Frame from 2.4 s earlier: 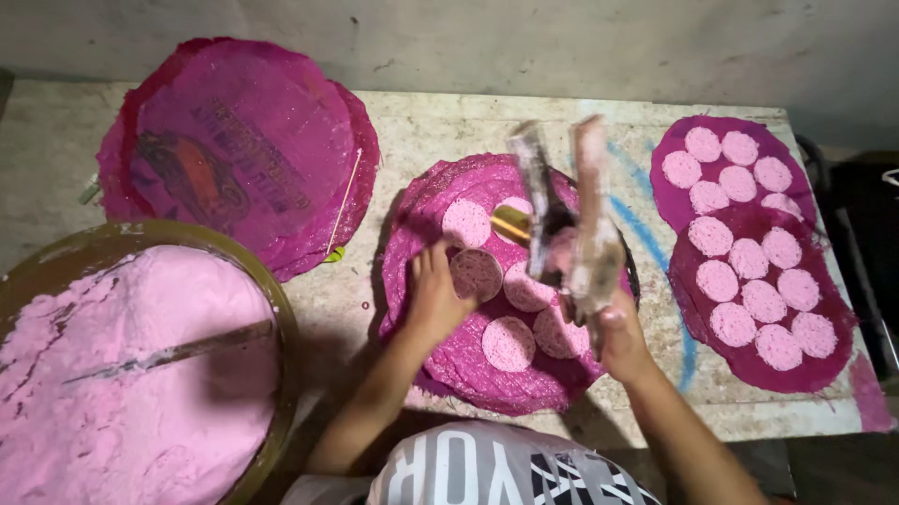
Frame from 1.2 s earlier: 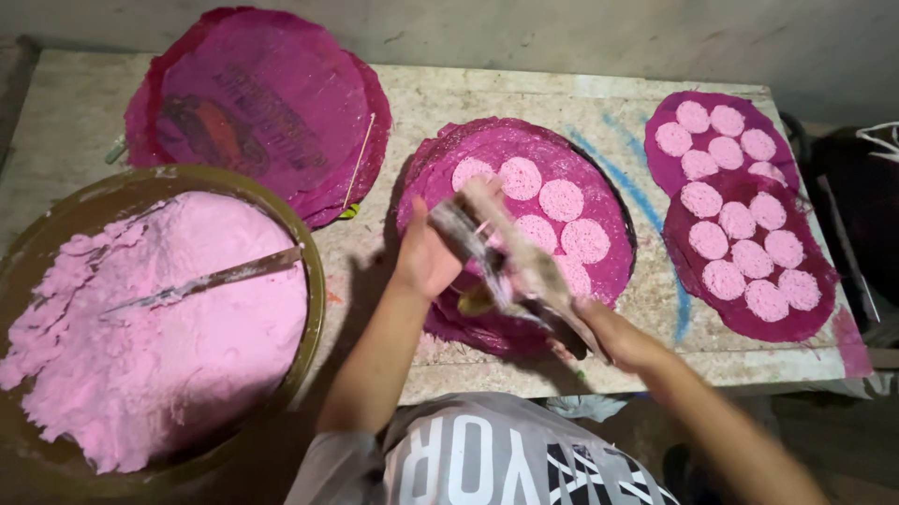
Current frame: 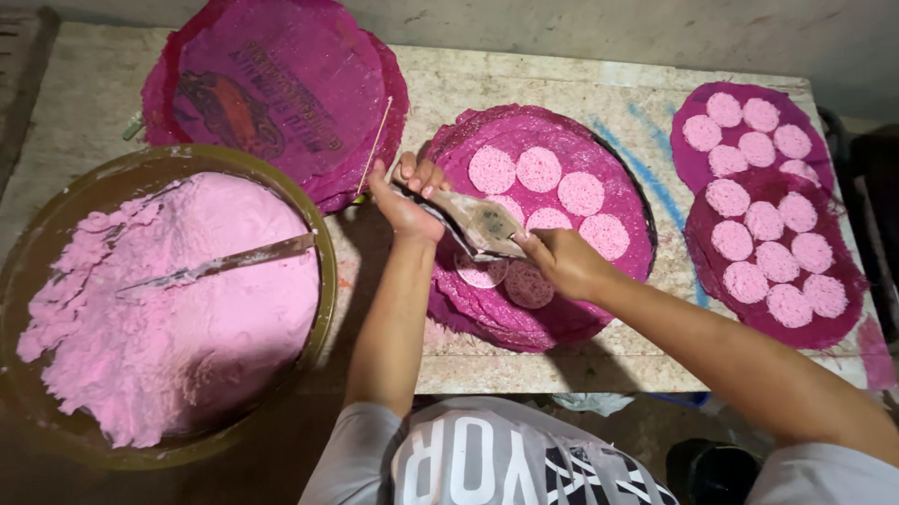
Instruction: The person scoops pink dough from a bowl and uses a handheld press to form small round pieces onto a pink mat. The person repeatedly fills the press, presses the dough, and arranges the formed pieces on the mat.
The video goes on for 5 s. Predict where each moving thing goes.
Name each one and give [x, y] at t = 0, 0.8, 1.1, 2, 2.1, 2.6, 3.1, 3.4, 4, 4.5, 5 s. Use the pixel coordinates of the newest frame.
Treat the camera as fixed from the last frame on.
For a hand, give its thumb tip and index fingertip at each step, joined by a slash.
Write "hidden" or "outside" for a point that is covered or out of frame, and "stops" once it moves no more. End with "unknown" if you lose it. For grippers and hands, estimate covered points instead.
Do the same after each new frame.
wooden dough press with brass nozzle: [478, 229] [474, 224] [536, 218] [691, 286] [693, 290] [559, 227] [311, 145] [286, 150] stops
white plastic ring mold: [482, 264] [482, 264] [482, 264] [479, 249] [468, 228] [367, 328] [388, 334] [395, 330] stops
magenta mesh mat with pink dough rounds: [542, 224] [542, 224] [542, 224] [542, 224] [542, 224] [542, 224] [542, 224] [542, 224] [530, 231] [550, 230] [718, 278]
left hand: [377, 161]/[403, 181] [382, 153]/[413, 171] [471, 257]/[446, 208] [498, 274]/[447, 202] [488, 253]/[436, 190] [393, 348]/[333, 290] [386, 360]/[374, 317] [391, 325]/[389, 294] [446, 215]/[434, 182] [465, 193]/[475, 173] [657, 215]/[674, 199]
right hand: [520, 238]/[534, 265] [520, 230]/[527, 256] [594, 266]/[555, 264] [714, 344]/[655, 340] [716, 349]/[656, 346] [575, 294]/[553, 292] [340, 185]/[362, 139] [545, 186]/[566, 163] [630, 224]/[634, 217] [659, 218]/[652, 205] [857, 293]/[854, 276]

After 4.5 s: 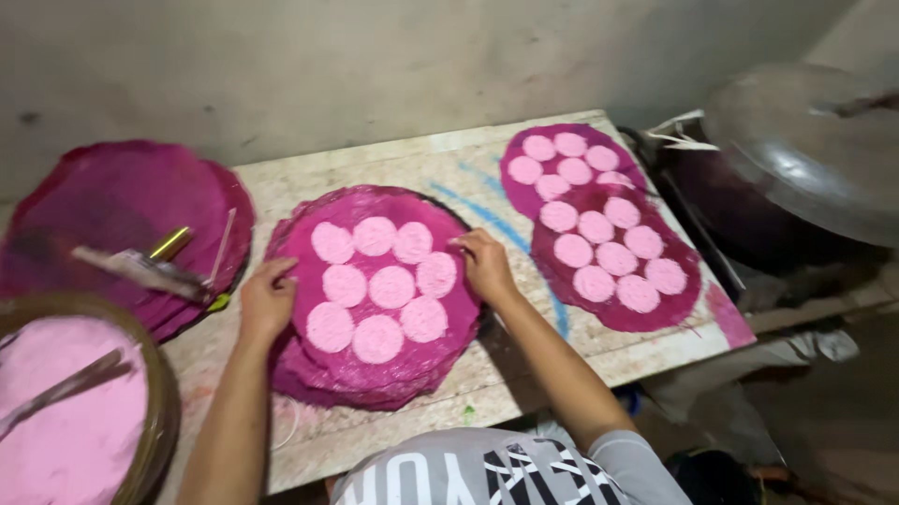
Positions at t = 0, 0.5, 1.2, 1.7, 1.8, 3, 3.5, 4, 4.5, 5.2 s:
wooden dough press with brass nozzle: [145, 269] [145, 269] [145, 269] [145, 269] [145, 269] [200, 166] [298, 364] outside outside outside
white plastic ring mold: [278, 421] [278, 421] [278, 421] [278, 421] [278, 421] [324, 359] [327, 299] stops
long dough-covered knife: [59, 391] [59, 391] [59, 391] [59, 391] [59, 391] [59, 391] [59, 391] [59, 391] [59, 391] [9, 408]
magenta mesh mat with pink dough rounds: [382, 288] [547, 289] [589, 307] [578, 304] [578, 304] [578, 304] [578, 304] [578, 304] hidden hidden
plain magenta mesh mat: hidden [436, 249] [457, 250] [372, 280] stops
left hand: [288, 277]/[293, 257] [467, 250]/[479, 232] [492, 233]/[490, 215] [285, 303]/[265, 275] [278, 311]/[257, 282] [262, 373]/[252, 370] [244, 379]/[219, 329] outside outside outside
right hand: [465, 252]/[453, 243] [646, 271]/[635, 257] [685, 339]/[686, 324] [517, 289]/[512, 277] [464, 295]/[457, 282] [217, 242]/[221, 240] [335, 402]/[354, 387] outside outside outside

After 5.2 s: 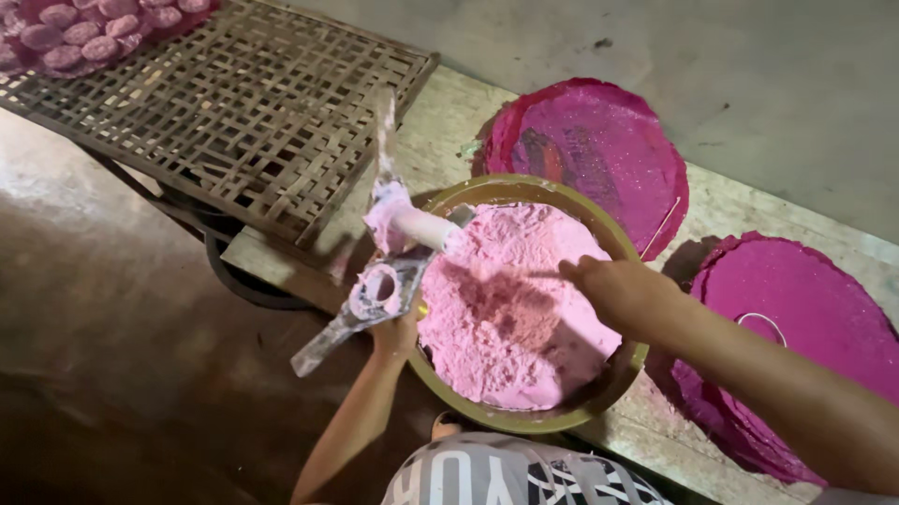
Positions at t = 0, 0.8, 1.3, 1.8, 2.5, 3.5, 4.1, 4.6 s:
wooden dough press with brass nozzle: [386, 260] [371, 245] [445, 262] [455, 280] [437, 247] [469, 241] [472, 282] [475, 279]
long dough-covered knife: [562, 275] [520, 294] [528, 266] [555, 302] [533, 265] [538, 282] [571, 319] [571, 317]
left hand: [415, 287]/[416, 292] [389, 260]/[384, 251] [467, 284]/[460, 238] [466, 309]/[465, 272] [455, 253]/[446, 228] [464, 234]/[457, 192] [490, 314]/[484, 291] [492, 313]/[484, 285]
right hand: [588, 283]/[572, 274] [556, 308]/[538, 293] [582, 259]/[573, 254] [556, 327]/[538, 307] [570, 296]/[553, 264] [558, 309]/[543, 279] [557, 329]/[539, 306] [548, 323]/[539, 301]

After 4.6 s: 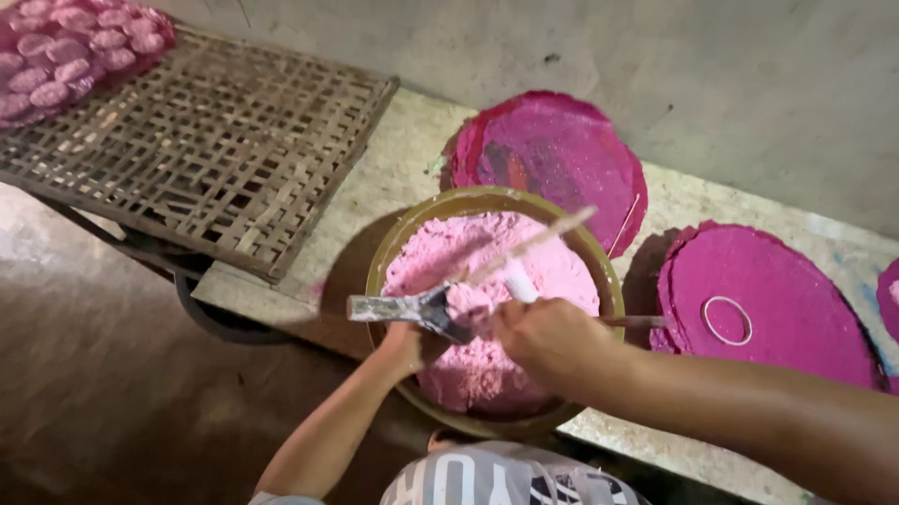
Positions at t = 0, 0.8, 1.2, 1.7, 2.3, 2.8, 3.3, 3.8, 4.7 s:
wooden dough press with brass nozzle: [452, 295] [443, 283] [387, 261] [400, 237] [403, 214] [413, 246] [435, 218] [436, 213] [701, 410]
long dough-covered knife: [548, 323] [578, 305] [538, 288] [507, 299] [485, 308] [545, 219] [504, 241] [496, 233] [513, 283]
left hand: [470, 327]/[461, 299] [455, 297]/[445, 240] [419, 257]/[407, 232] [428, 255]/[404, 209] [419, 259]/[420, 247] [417, 304]/[429, 278] [466, 269]/[465, 253] [459, 268]/[456, 249] [639, 376]/[657, 380]
right hand: [523, 330]/[512, 310] [548, 320]/[528, 287] [588, 316]/[548, 254] [521, 323]/[506, 293] [510, 327]/[496, 293] [569, 242]/[557, 215] [517, 273]/[513, 239] [514, 259]/[506, 232] [824, 452]/outside

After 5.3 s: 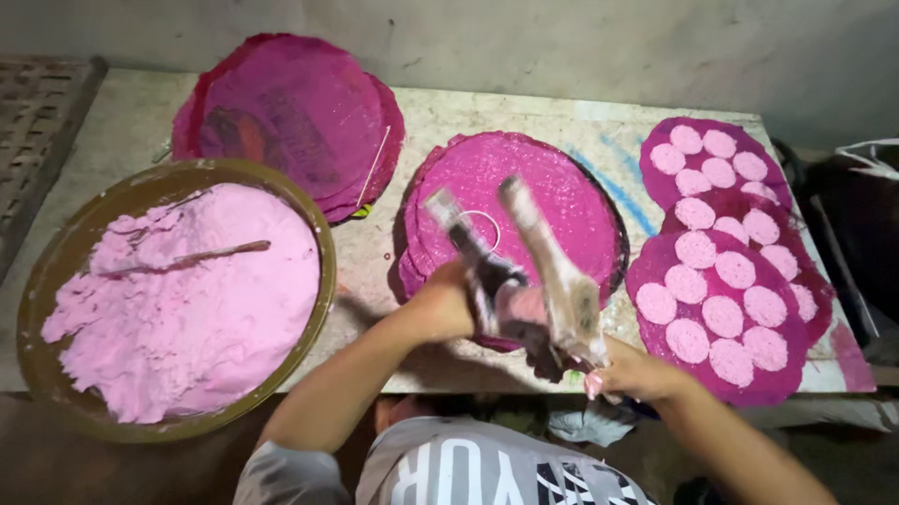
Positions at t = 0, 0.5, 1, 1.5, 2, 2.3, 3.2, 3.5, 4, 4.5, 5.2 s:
wooden dough press with brass nozzle: [537, 302] [666, 257] [541, 244] [539, 210] [522, 217] [518, 199] [520, 206] [510, 206] [649, 223] [676, 243] [656, 237]
white plastic ring mold: [476, 233] [498, 244] [499, 244] [499, 244] [499, 244] [499, 244] [499, 244] [499, 244] [503, 241] [502, 238] [480, 211]
left hand: [504, 313]/[505, 280] [481, 236]/[476, 228] [454, 161]/[502, 126] [449, 151]/[468, 141] [435, 162]/[454, 160] [438, 144]/[457, 146] [447, 142]/[464, 145] [446, 135]/[477, 137] [507, 276]/[496, 208] [506, 272]/[498, 210] [447, 234]/[466, 208]
right hand: [582, 386]/[546, 323] [660, 346]/[644, 295] [602, 282]/[566, 312] [602, 216]/[593, 258] [572, 220]/[577, 274] [564, 214]/[574, 253] [565, 221]/[571, 259] [554, 230]/[535, 246] [666, 279]/[618, 256] [692, 309]/[632, 285] [675, 291]/[620, 288]

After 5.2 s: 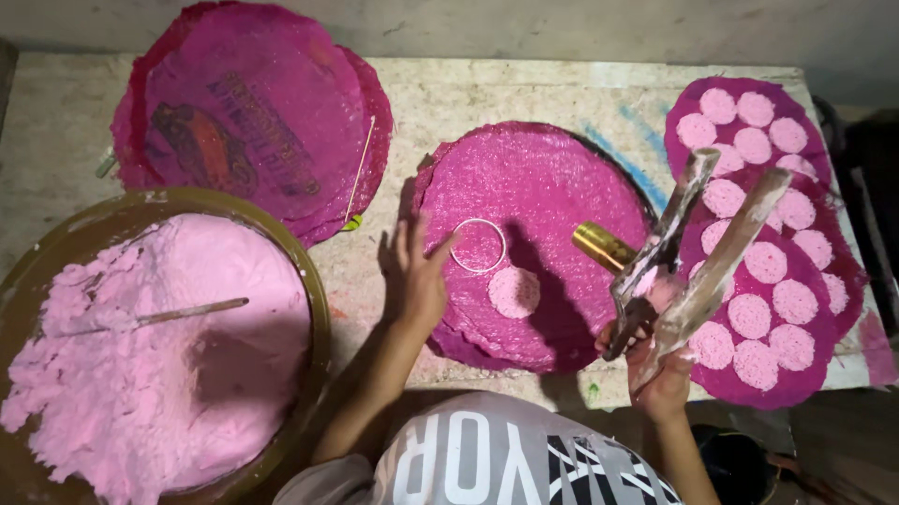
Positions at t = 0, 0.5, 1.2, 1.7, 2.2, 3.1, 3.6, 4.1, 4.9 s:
wooden dough press with brass nozzle: [674, 281] [571, 255] [473, 237] [475, 221] [489, 222] [577, 227] [681, 289] [558, 471] [257, 489]
white plastic ring mold: [478, 245] [478, 245] [478, 245] [478, 245] [478, 245] [478, 260] [472, 181] stops
left hand: [434, 267]/[453, 237] [471, 248]/[470, 214] [373, 177]/[396, 193] [382, 155]/[402, 175] [402, 158]/[419, 178] [480, 299]/[475, 219] [517, 243]/[498, 157] [550, 489]/[585, 447] outside/[236, 489]
right hand: [696, 354]/[630, 331] [616, 302]/[571, 300] [515, 244]/[532, 279] [512, 235]/[528, 245] [528, 230]/[543, 249] [619, 291]/[575, 289] [697, 352]/[636, 341] outside/[614, 397] [456, 431]/[460, 404]

